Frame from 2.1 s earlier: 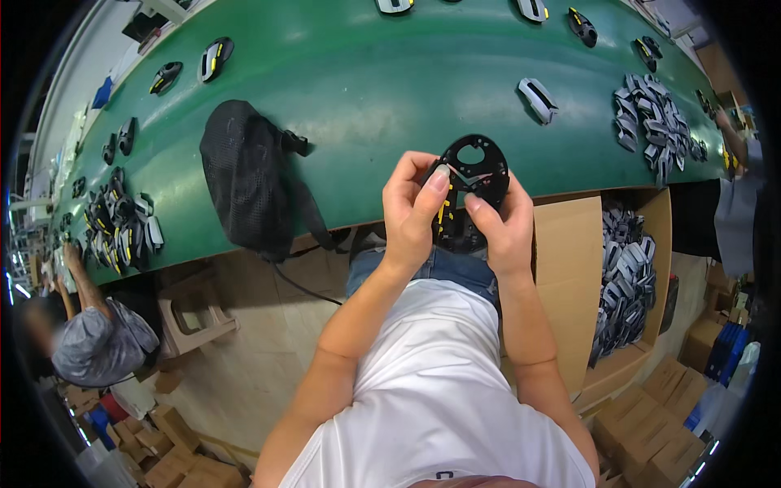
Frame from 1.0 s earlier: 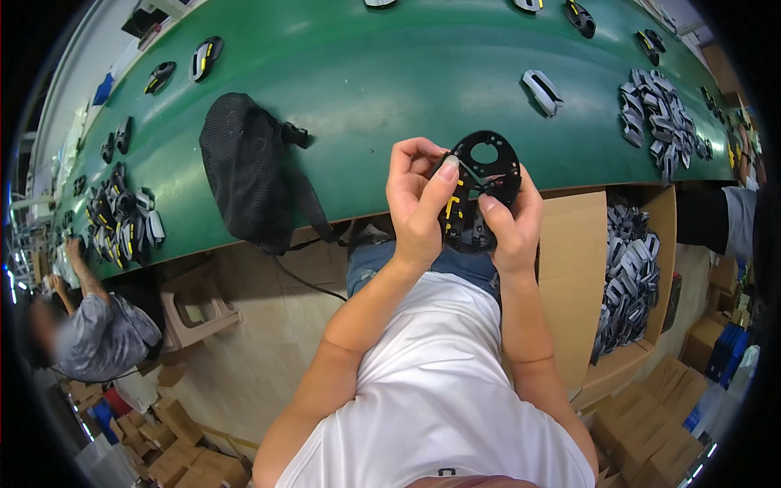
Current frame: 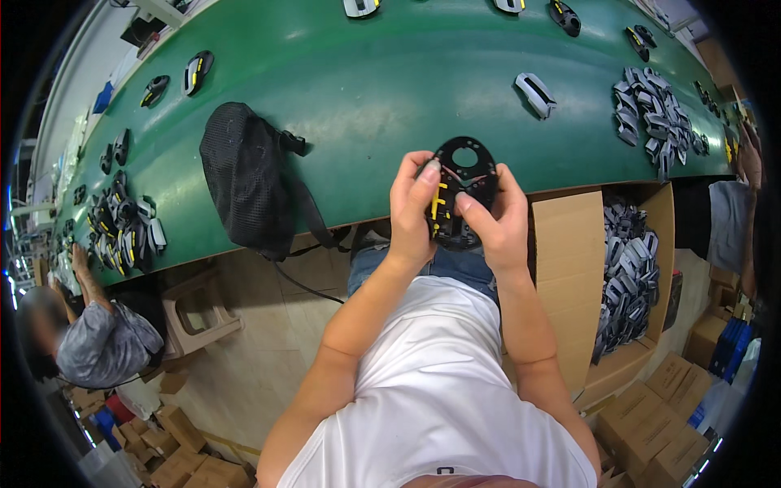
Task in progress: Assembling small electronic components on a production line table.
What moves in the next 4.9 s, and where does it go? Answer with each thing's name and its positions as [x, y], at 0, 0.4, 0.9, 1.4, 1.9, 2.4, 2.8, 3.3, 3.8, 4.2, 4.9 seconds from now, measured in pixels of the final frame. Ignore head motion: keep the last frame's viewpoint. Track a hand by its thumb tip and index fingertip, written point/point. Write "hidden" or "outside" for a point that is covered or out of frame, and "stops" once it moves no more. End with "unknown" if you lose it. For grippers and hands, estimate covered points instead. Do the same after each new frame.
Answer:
black mouse shell with grey cover and yellow buttons: [463, 192] [266, 21] [314, 31] [256, 42] stops
grey plastic mouse cover: [535, 95] [535, 95] [535, 95] [486, 74] hidden hidden hidden [410, 66] [410, 64] [415, 65] [422, 67]
left hand: [430, 169]/[438, 164] [302, 25]/[264, 31] [331, 45]/[294, 30] [453, 75]/[439, 52] [403, 47]/[403, 56] [407, 47]/[412, 61] [418, 51]/[419, 62] [403, 57]/[410, 67] [404, 56]/[411, 70] [409, 56]/[415, 68] [415, 56]/[420, 65]
right hand: [465, 200]/[478, 192] [495, 186]/[498, 163] [525, 161]/[531, 144] [478, 90]/[501, 62] [414, 40]/[416, 55] [417, 43]/[428, 63] [439, 44]/[438, 64] [427, 47]/[426, 72] [424, 46]/[425, 68] [428, 47]/[430, 71] [439, 47]/[436, 70]

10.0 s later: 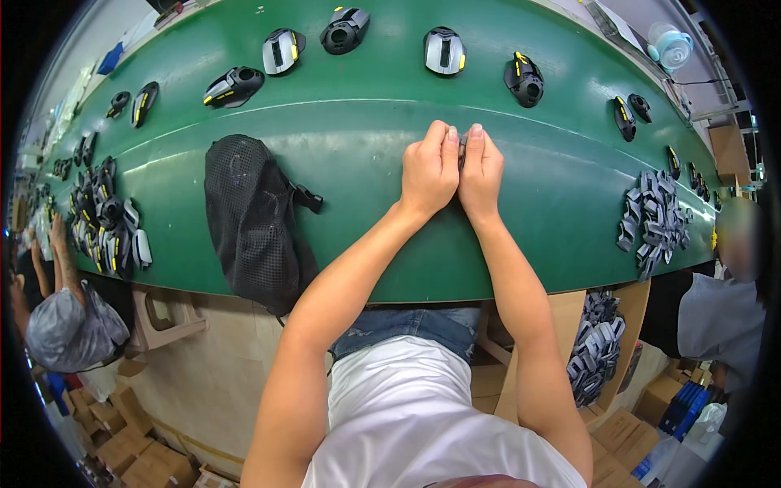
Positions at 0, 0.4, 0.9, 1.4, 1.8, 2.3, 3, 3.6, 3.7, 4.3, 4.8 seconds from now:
grey plastic mouse cover: [461, 148] [437, 141] [518, 58] [513, 66] [505, 63] [434, 75] [413, 122] [415, 104] [408, 96] [413, 104] [436, 102]
black mouse shell with yellow buttons: [524, 79] [524, 79] [524, 79] [524, 79] [516, 78] [486, 97] [471, 160] [478, 166] [466, 159] [475, 168] [509, 162]
left hand: [454, 134]/[453, 145] [425, 123]/[423, 120] [445, 130]/[437, 117] [453, 135]/[447, 121] [451, 138]/[448, 127] [407, 104]/[409, 93] [402, 106]/[402, 100] [405, 99]/[400, 93] [390, 90]/[395, 84] [402, 98]/[401, 87] [416, 113]/[416, 112]
right hand: [479, 129]/[465, 150] [450, 133]/[456, 119] [535, 57]/[538, 56] [520, 58]/[524, 59] [492, 62]/[507, 51] [429, 109]/[452, 67] [423, 119]/[417, 117] [425, 105]/[418, 103] [412, 113]/[412, 96] [410, 136]/[403, 112] [439, 132]/[427, 102]

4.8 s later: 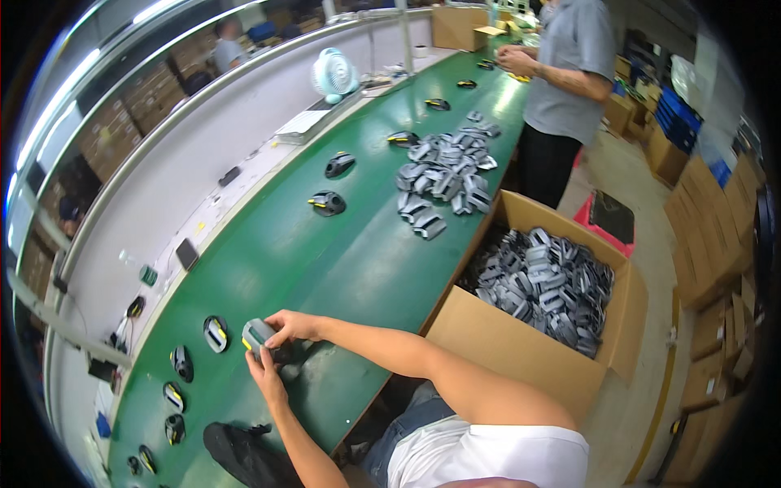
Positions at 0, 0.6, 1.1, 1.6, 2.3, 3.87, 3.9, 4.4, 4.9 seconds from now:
grey plastic mouse cover: [259, 334] [276, 338] [280, 337] [288, 346] [290, 349] [275, 343] [276, 343] [273, 339] [291, 337]
black mouse shell with yellow buttons: [269, 343] [275, 348] [282, 348] [287, 352] [289, 356] [284, 351] [285, 351] [282, 346] [294, 345]
left hand: [259, 349]/[262, 346] [283, 347]/[267, 346] [292, 351]/[274, 345] [303, 355]/[282, 346] [312, 355]/[277, 346] [274, 346]/[276, 348] [277, 346]/[277, 348] [284, 343]/[281, 345] [300, 343]/[295, 350]
right hand: [269, 348]/[257, 339] [267, 323]/[268, 335] [276, 346]/[279, 337] [292, 364]/[290, 346] [294, 367]/[292, 352] [275, 325]/[278, 339] [276, 324]/[280, 339] [274, 316]/[285, 335] [288, 301]/[293, 323]

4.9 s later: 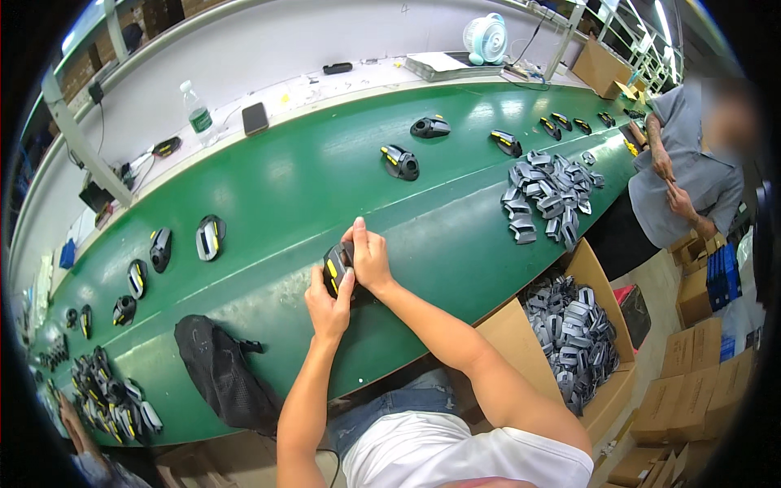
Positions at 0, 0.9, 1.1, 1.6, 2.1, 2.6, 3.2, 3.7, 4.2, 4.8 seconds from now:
grey plastic mouse cover: [342, 259] [310, 242] hidden hidden hidden hidden hidden hidden hidden [275, 208]
black mouse shell with yellow buttons: [339, 268] [313, 246] [313, 244] [317, 257] [316, 261] [315, 264] [313, 263] [308, 261] [317, 258] [276, 213]
left hand: [351, 271]/[338, 275] [319, 248]/[306, 234] [312, 247]/[312, 235] [328, 252]/[323, 244] [305, 250]/[314, 265] [297, 253]/[322, 256] [290, 255]/[323, 256] [300, 249]/[309, 243] [309, 246]/[296, 234] [312, 238]/[300, 230]
right hand: [362, 220]/[347, 245] [335, 249]/[332, 233] [332, 262]/[323, 249] [346, 223]/[335, 229] [341, 230]/[334, 248] [344, 229]/[331, 248] [342, 229]/[337, 250] [333, 253]/[331, 247] [343, 237]/[342, 229] [313, 200]/[298, 173]

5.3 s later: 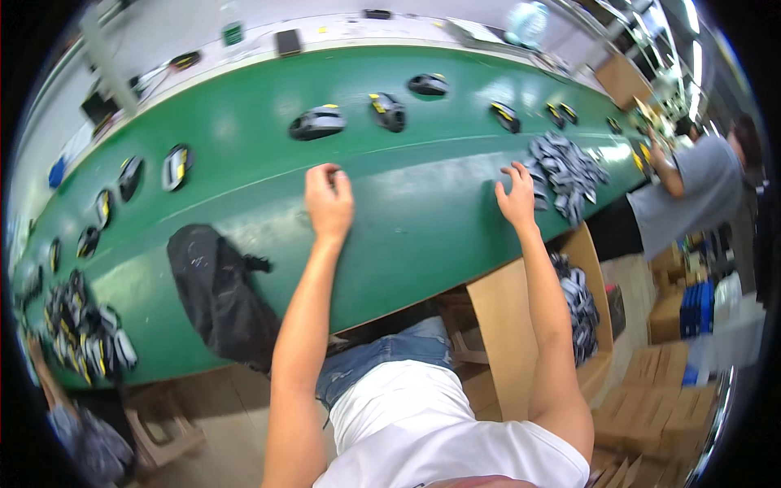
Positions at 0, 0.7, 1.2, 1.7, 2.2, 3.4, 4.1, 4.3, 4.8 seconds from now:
grey plastic mouse cover: hidden [412, 188] [409, 198] [388, 192] [374, 206] [374, 206] [374, 206] [374, 206] hidden
grey plastic mouse cover: hidden [491, 137] [480, 139] [465, 144] [364, 168] [361, 189] stops
left hand: [343, 174]/[338, 169] [344, 177]/[341, 173] [408, 219]/[406, 189] [389, 211]/[386, 190] [349, 168]/[346, 163] [352, 172]/[354, 188] [355, 170]/[361, 186] stops
right hand: [501, 184]/[505, 170] [424, 208]/[437, 172] [457, 146]/[475, 129] [453, 148]/[463, 139] [366, 192]/[369, 179] [361, 176]/[364, 184] [377, 170]/[376, 190] stops

